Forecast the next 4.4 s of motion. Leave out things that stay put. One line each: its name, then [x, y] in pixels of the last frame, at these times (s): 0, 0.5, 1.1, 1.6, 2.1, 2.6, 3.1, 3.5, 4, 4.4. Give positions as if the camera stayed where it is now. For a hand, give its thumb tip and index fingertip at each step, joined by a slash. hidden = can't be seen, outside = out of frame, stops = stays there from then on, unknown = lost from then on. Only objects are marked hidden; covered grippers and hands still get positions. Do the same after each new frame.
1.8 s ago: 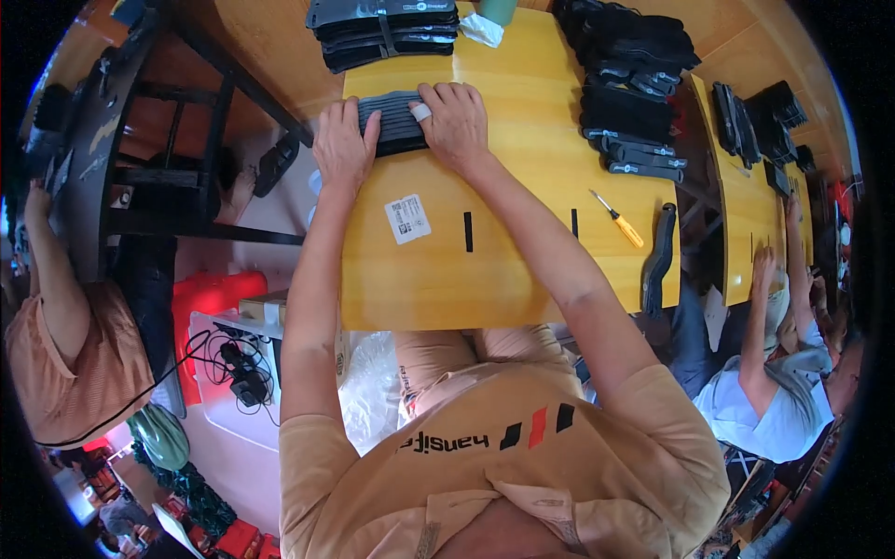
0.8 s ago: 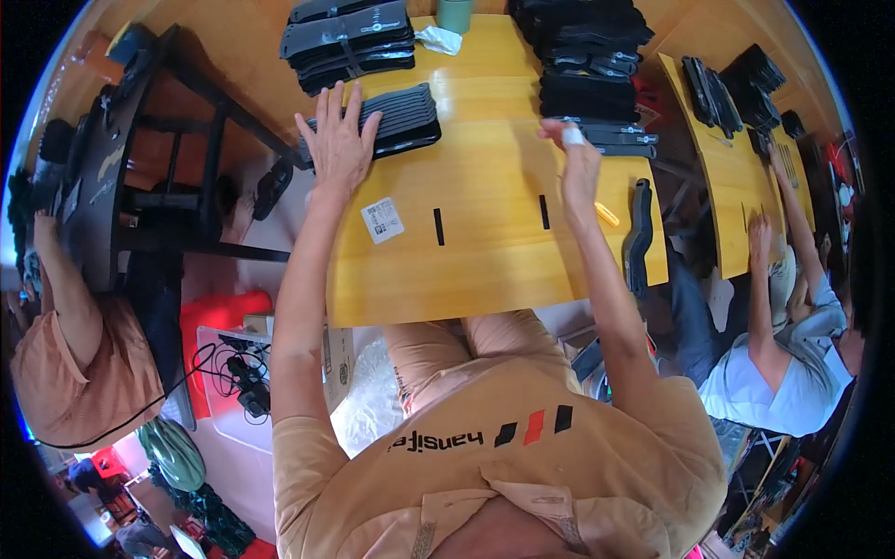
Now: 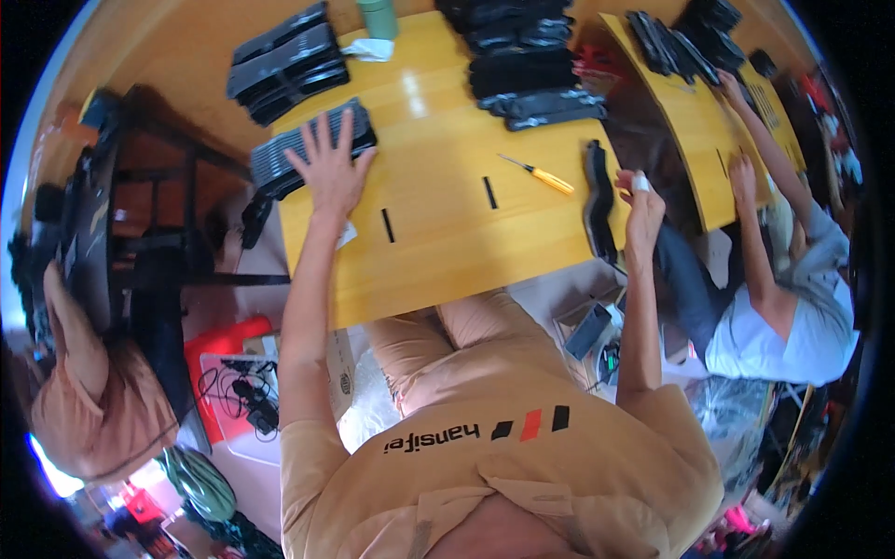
thick bundle of black-gray straps: [598, 200] [596, 193] [563, 204] [428, 276] [433, 269] [415, 219] [414, 219] [411, 226] [411, 265] [450, 300]
left hand: [367, 150]/[346, 113] [333, 238]/[308, 217] [480, 275]/[480, 253] [464, 300]/[457, 286] [467, 306]/[446, 276] [452, 280]/[449, 258] [448, 273]/[444, 253] [456, 282]/[456, 259] [421, 267]/[419, 252] [463, 298]/[460, 274]
right hand: [640, 175]/[620, 174] [592, 214]/[620, 192] [553, 272]/[570, 220] [476, 334]/[467, 283] [478, 327]/[464, 294] [484, 295]/[461, 244] [473, 291]/[460, 249] [486, 286]/[469, 253] [488, 313]/[468, 282] [442, 266]/[426, 231]

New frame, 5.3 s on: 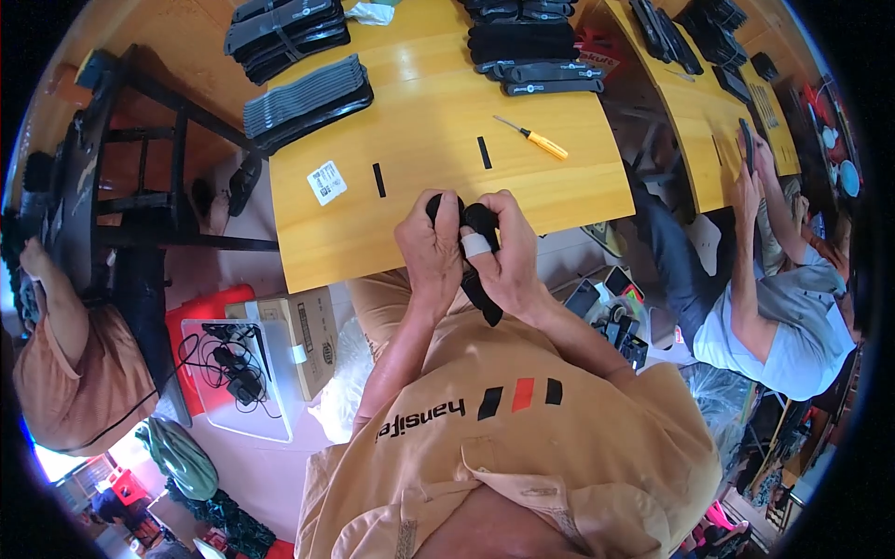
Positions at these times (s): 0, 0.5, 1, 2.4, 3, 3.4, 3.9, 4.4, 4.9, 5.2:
thick bundle of black-gray straps: [454, 238] [455, 237] [372, 231] [281, 289] [308, 275] [393, 203] [416, 242] [420, 170] [398, 176] [399, 189]
thin bundle of black-gray straps: hidden [478, 212] [496, 235] [603, 175] [545, 178] stops
yellow-handled screwdriver: [534, 137] [534, 137] [534, 137] [534, 137] [534, 137] [534, 137] [534, 137] [534, 137] [544, 117] [492, 173]
left hand: [447, 190]/[451, 203] [422, 176]/[440, 198] [296, 170]/[316, 175] [212, 285]/[227, 282] [226, 262]/[249, 253] [297, 241]/[338, 195] [373, 232]/[424, 219] [381, 171]/[413, 176] [359, 173]/[393, 176] [362, 174]/[394, 184]
right hand: [468, 230]/[481, 209] [468, 213]/[462, 210] [477, 236]/[468, 230] [579, 219]/[574, 197] [513, 225]/[513, 191] [405, 237]/[395, 203] [414, 256]/[409, 229] [539, 148]/[536, 115] [544, 125]/[540, 108] [468, 186]/[452, 144]

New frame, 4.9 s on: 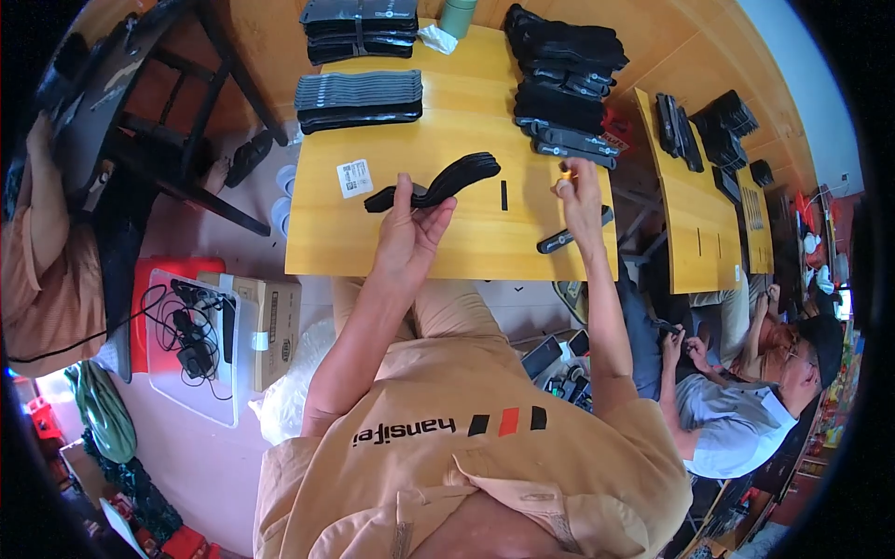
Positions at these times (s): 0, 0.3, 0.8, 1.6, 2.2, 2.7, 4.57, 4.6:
thick bundle of black-gray straps: [434, 190] [431, 202] [421, 188] [408, 189] [347, 201] [351, 203] [332, 222] [332, 222]
yellow-handled screwdriver: [565, 176] [526, 209] [513, 231] [544, 234] [462, 259] stops
left hand: [400, 176]/[428, 189] [403, 177]/[426, 196] [431, 197]/[432, 180] [426, 227]/[451, 229] [415, 224]/[414, 201] [413, 221]/[413, 202] [418, 228]/[406, 207] [419, 229]/[407, 208]
right hand: [563, 183]/[563, 168] [502, 213]/[500, 174] [479, 235]/[483, 199] [528, 212]/[514, 186] [481, 276]/[454, 231] [479, 275]/[452, 230] [492, 282]/[461, 238] [490, 282]/[459, 238]

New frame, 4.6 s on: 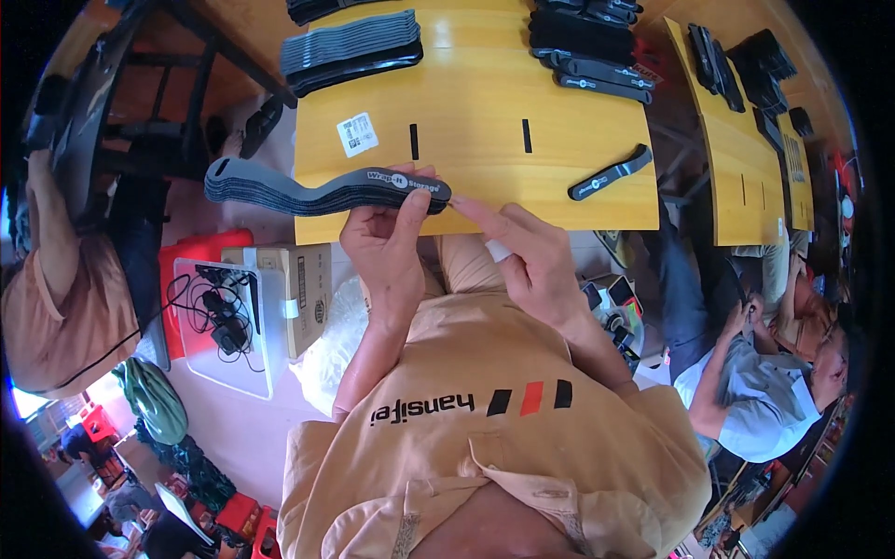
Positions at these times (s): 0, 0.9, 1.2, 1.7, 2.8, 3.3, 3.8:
thick bundle of black-gray straps: [322, 197] [334, 254] [325, 241] [320, 196] [383, 166] [402, 171] [442, 201]
yellow-handled screwdriver: [473, 217] [474, 217] [465, 225] [474, 226] [473, 231] [497, 224] [479, 273]
left hand: [422, 191]/[407, 169] [443, 200]/[419, 170] [435, 196]/[414, 171] [429, 198]/[426, 181] [443, 230]/[443, 197] [456, 229]/[452, 194] [464, 284]/[470, 241]
right hand: [510, 246]/[468, 200] [490, 236]/[467, 181] [472, 251]/[454, 184] [487, 235]/[454, 184] [494, 235]/[453, 214] [468, 246]/[475, 231] [470, 292]/[476, 294]

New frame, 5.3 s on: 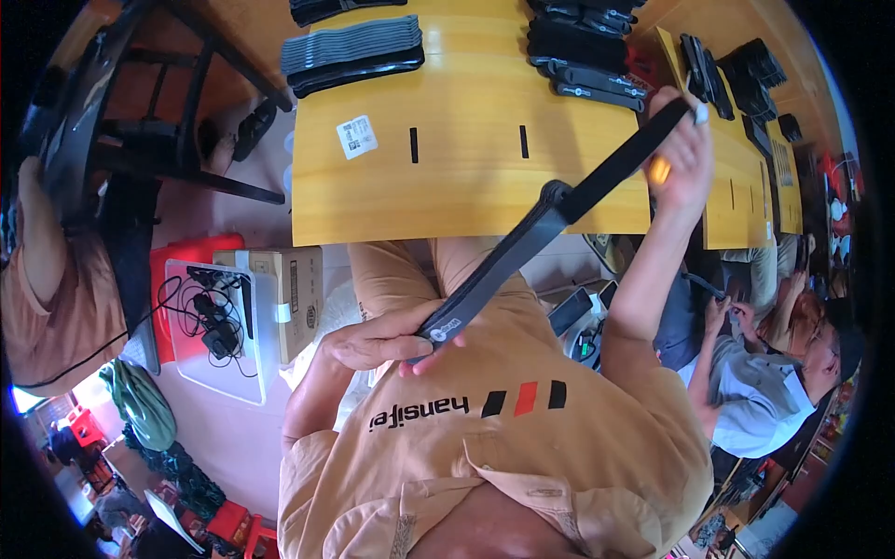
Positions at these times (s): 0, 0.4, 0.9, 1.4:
thick bundle of black-gray straps: [496, 268] [358, 218] [337, 167] [337, 167]
yellow-handled screwdriver: [661, 162] [709, 108] [634, 135] [558, 202]
single black-gray strap: [622, 161] [702, 67] [545, 119] [477, 222]
left hand: [431, 348]/[457, 335] [351, 277]/[369, 266] [342, 207]/[324, 192] [468, 233]/[464, 234]
right hand: [685, 95]/[665, 95] [731, 72]/[726, 77] [601, 143]/[597, 125] [525, 215]/[517, 203]

